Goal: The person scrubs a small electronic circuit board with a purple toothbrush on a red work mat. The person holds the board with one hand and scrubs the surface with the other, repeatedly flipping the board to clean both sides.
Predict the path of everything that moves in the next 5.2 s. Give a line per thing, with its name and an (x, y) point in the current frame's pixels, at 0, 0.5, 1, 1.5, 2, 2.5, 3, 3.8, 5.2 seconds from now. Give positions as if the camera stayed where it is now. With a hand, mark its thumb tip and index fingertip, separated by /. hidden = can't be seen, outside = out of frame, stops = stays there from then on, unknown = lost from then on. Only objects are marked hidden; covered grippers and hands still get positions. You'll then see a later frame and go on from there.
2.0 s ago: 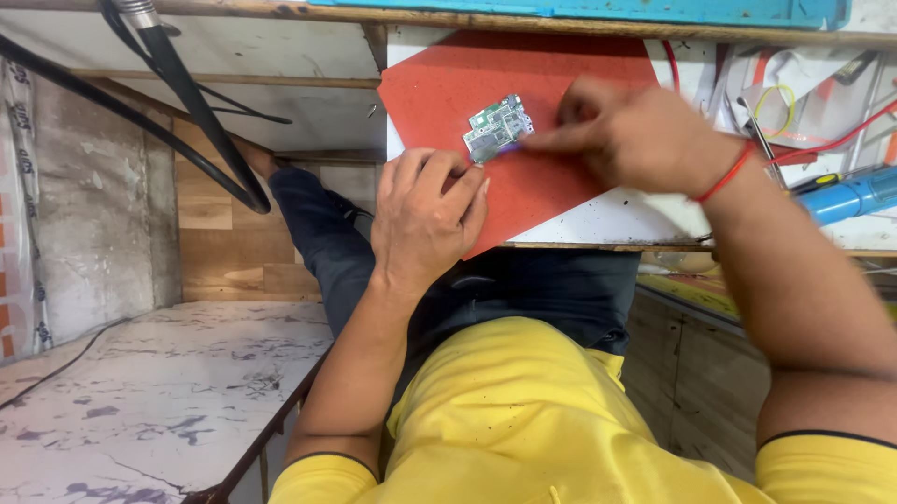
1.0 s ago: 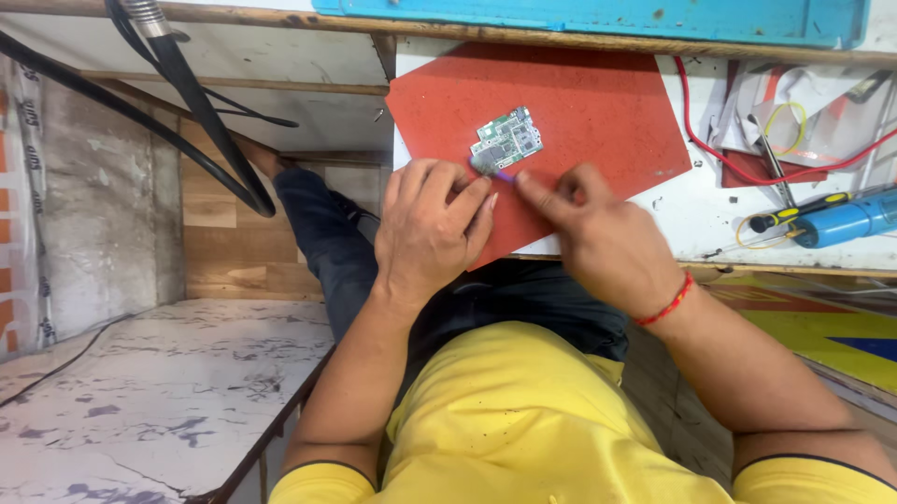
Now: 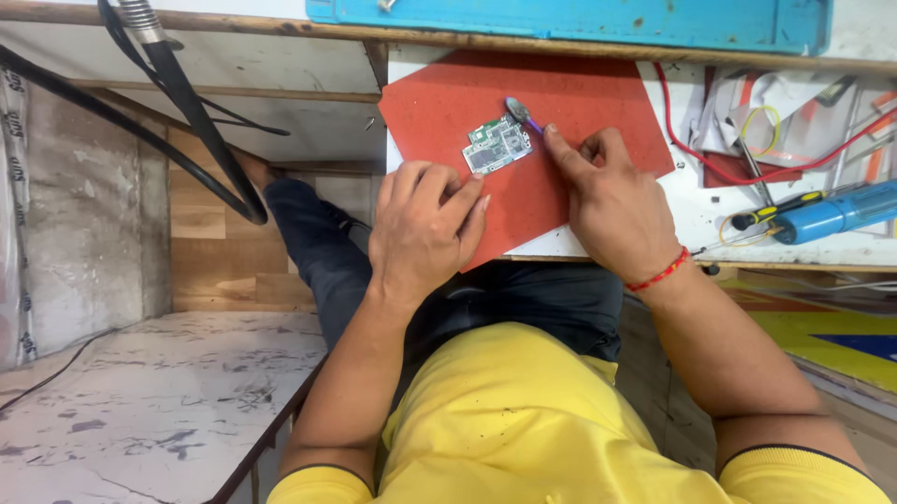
purple toothbrush: (548, 139) (527, 157) (521, 166) (508, 150) (545, 158) (544, 118) (526, 150) (524, 180) (526, 158)
left hand: (486, 199)/(483, 178) (486, 200)/(484, 183) (485, 198)/(482, 182) (489, 194)/(484, 180) (487, 197)/(483, 180) (484, 194)/(484, 178) (482, 196)/(481, 179) (481, 189)/(449, 197) (487, 186)/(484, 168)
right hand: (576, 179)/(541, 125) (557, 191)/(513, 141) (565, 219)/(525, 171) (546, 205)/(510, 150) (575, 190)/(534, 140) (580, 152)/(538, 123) (573, 179)/(523, 146) (546, 200)/(502, 149) (569, 187)/(523, 149)

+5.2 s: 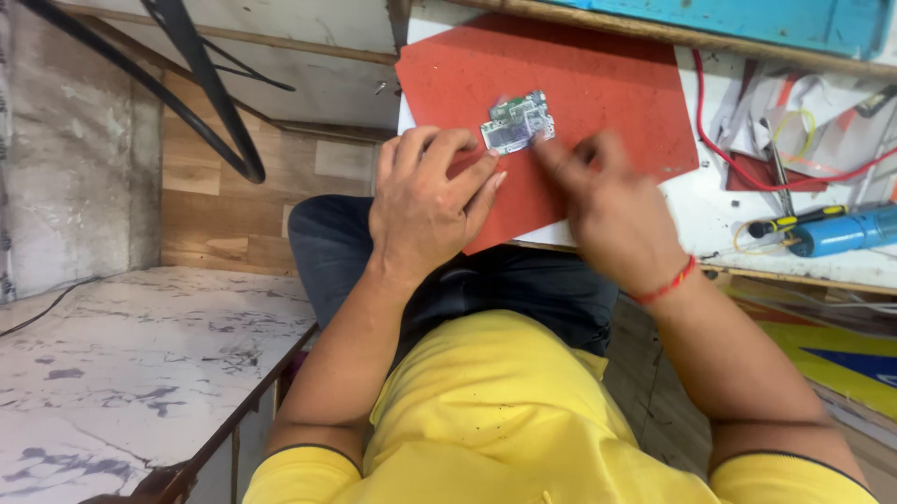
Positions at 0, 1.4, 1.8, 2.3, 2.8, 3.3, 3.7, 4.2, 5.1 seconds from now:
purple toothbrush: (541, 146) (551, 130) (526, 164) hidden hidden hidden hidden (590, 132) (585, 107)
small green circuit board: (517, 123) (511, 120) (504, 116) (504, 116) (504, 116) (504, 116) (504, 116) (504, 116) (528, 103)
left hand: (499, 172)/(498, 153) (494, 173)/(488, 160) (522, 189)/(507, 183) (691, 450)/(691, 404) (679, 472)/(674, 432) (669, 453)/(662, 411) (639, 413)/(633, 371) (525, 151)/(501, 89) (505, 173)/(499, 156)
right hand: (582, 181)/(539, 136) (588, 171)/(543, 135) (542, 188)/(511, 150) (604, 171)/(611, 137) (553, 234)/(554, 205) (570, 245)/(572, 211) (636, 252)/(643, 212) (605, 181)/(607, 113) (587, 178)/(558, 116)

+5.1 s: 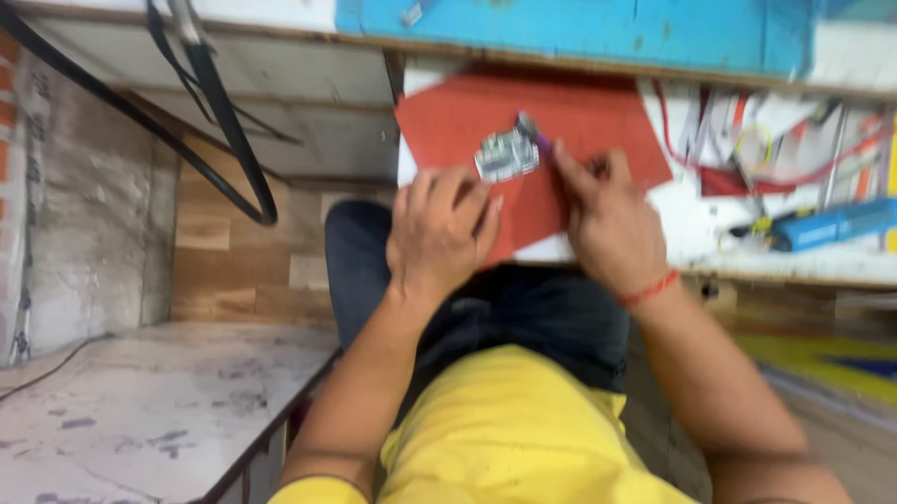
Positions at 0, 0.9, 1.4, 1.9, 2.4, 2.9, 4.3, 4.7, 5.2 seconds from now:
purple toothbrush: (556, 154) (532, 181) (526, 190) (523, 180) (519, 172) (520, 179) (535, 183) (549, 158) (536, 170)
right hand: (565, 213)/(534, 163) (561, 201)/(524, 156) (553, 209)/(516, 161) (541, 194)/(507, 153) (540, 194)/(506, 150) (542, 206)/(508, 156) (571, 214)/(528, 177) (571, 209)/(536, 165) (565, 214)/(535, 175)

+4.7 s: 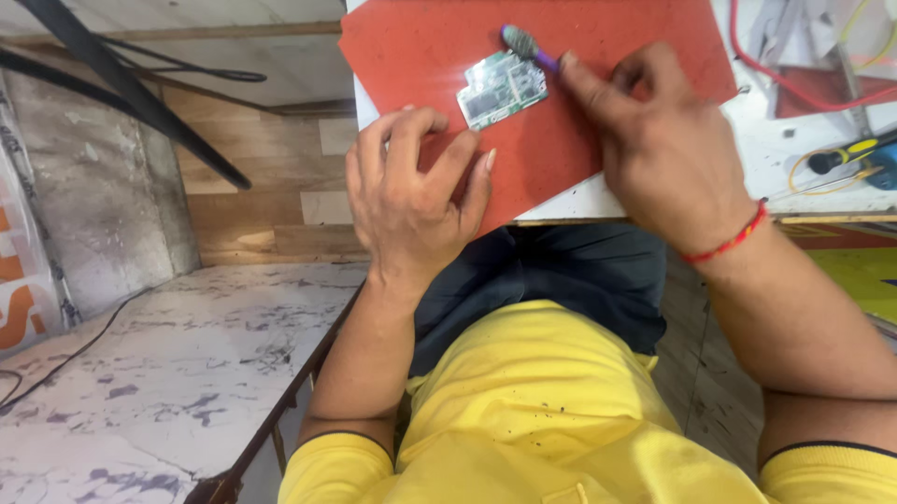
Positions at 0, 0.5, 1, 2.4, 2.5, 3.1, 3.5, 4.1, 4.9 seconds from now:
purple toothbrush: (563, 71) (547, 89) (564, 81) (529, 114) (518, 128) (539, 80) (523, 129) (481, 149) (452, 156)
small green circuit board: (502, 90) (504, 85) (509, 90) (500, 95) (497, 106) (500, 100) (499, 88) (486, 96) (501, 109)
left hand: (495, 159)/(478, 142) (493, 154)/(476, 138) (494, 169)/(478, 150) (488, 173)/(474, 155) (488, 172)/(475, 153) (491, 171)/(476, 153) (486, 171)/(471, 149) (477, 170)/(485, 132) (447, 177)/(458, 143)
right hand: (598, 143)/(545, 86) (590, 148)/(546, 97) (602, 148)/(560, 88) (581, 152)/(528, 103) (576, 150)/(519, 103) (568, 127)/(505, 69) (544, 154)/(502, 91) (526, 149)/(489, 100) (533, 126)/(516, 62)

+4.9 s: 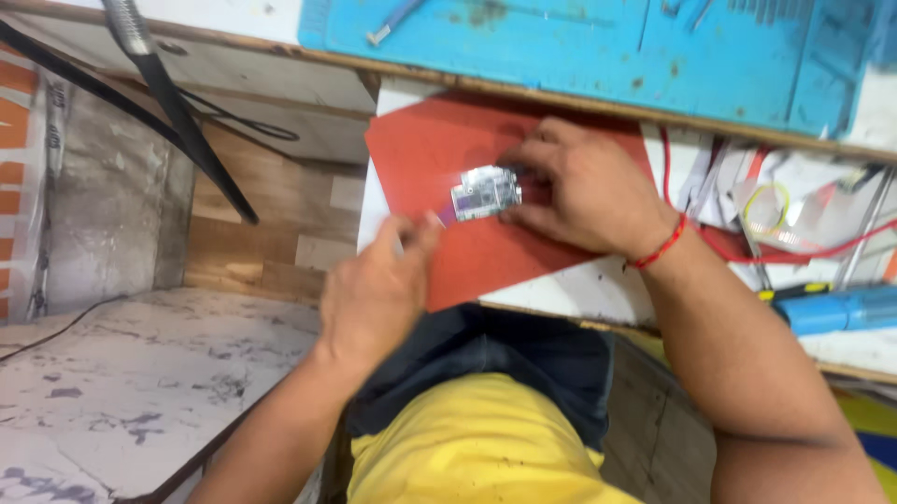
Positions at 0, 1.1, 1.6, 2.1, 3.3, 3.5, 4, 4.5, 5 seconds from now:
purple toothbrush: (437, 223) (424, 193) (435, 206) (457, 210) (428, 187) (413, 183) (412, 185) (429, 176) (424, 177)
small green circuit board: (486, 193) (478, 179) (481, 180) (483, 174) stops
left hand: (429, 239)/(444, 213) (411, 231)/(422, 200) (415, 240)/(435, 204) (428, 247)/(450, 204) (411, 223)/(425, 195) (407, 223)/(414, 194) (403, 227)/(415, 192) (419, 211)/(428, 184) (415, 207)/(428, 181)
right hand: (510, 213)/(505, 160) (501, 208)/(515, 160) (506, 202)/(510, 155) (519, 196)/(513, 156) (515, 202)/(500, 144) (515, 200)/(501, 144) (514, 198)/(497, 139) (511, 195)/(494, 139) (526, 191)/(512, 146)

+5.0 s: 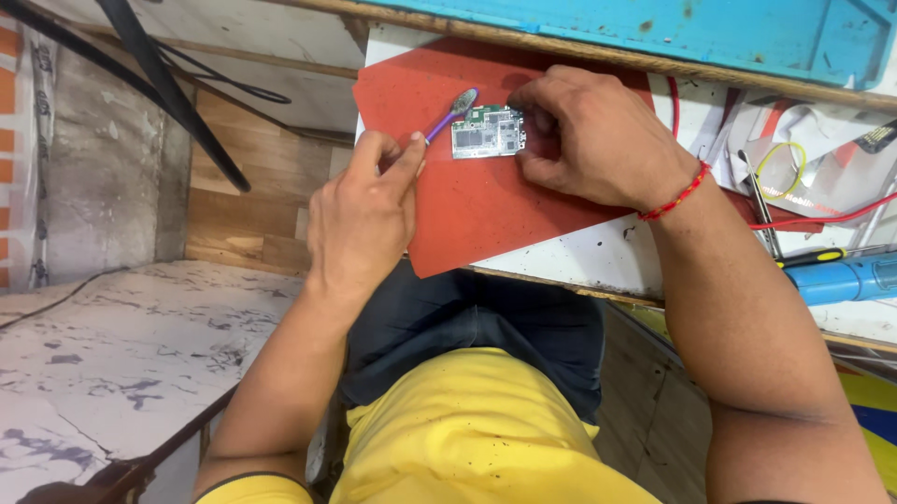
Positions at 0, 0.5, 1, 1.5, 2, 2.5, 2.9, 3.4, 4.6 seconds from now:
purple toothbrush: (425, 140) (439, 166) (433, 171) (445, 155) (447, 195) (444, 174) (474, 184) (470, 186) (479, 181)
left hand: (415, 172)/(429, 143) (420, 195)/(442, 168) (413, 210)/(430, 175) (425, 210)/(433, 163) (427, 223)/(443, 176) (415, 221)/(435, 174) (445, 213)/(465, 171) (434, 219)/(453, 173) (448, 213)/(465, 175)
right hand: (530, 155)/(516, 107) (528, 153)/(516, 112) (520, 166)/(527, 109) (521, 172)/(526, 117) (519, 159)/(526, 109) (519, 161)/(525, 114) (515, 165)/(517, 118) (525, 162)/(519, 116) (527, 162)/(524, 113)

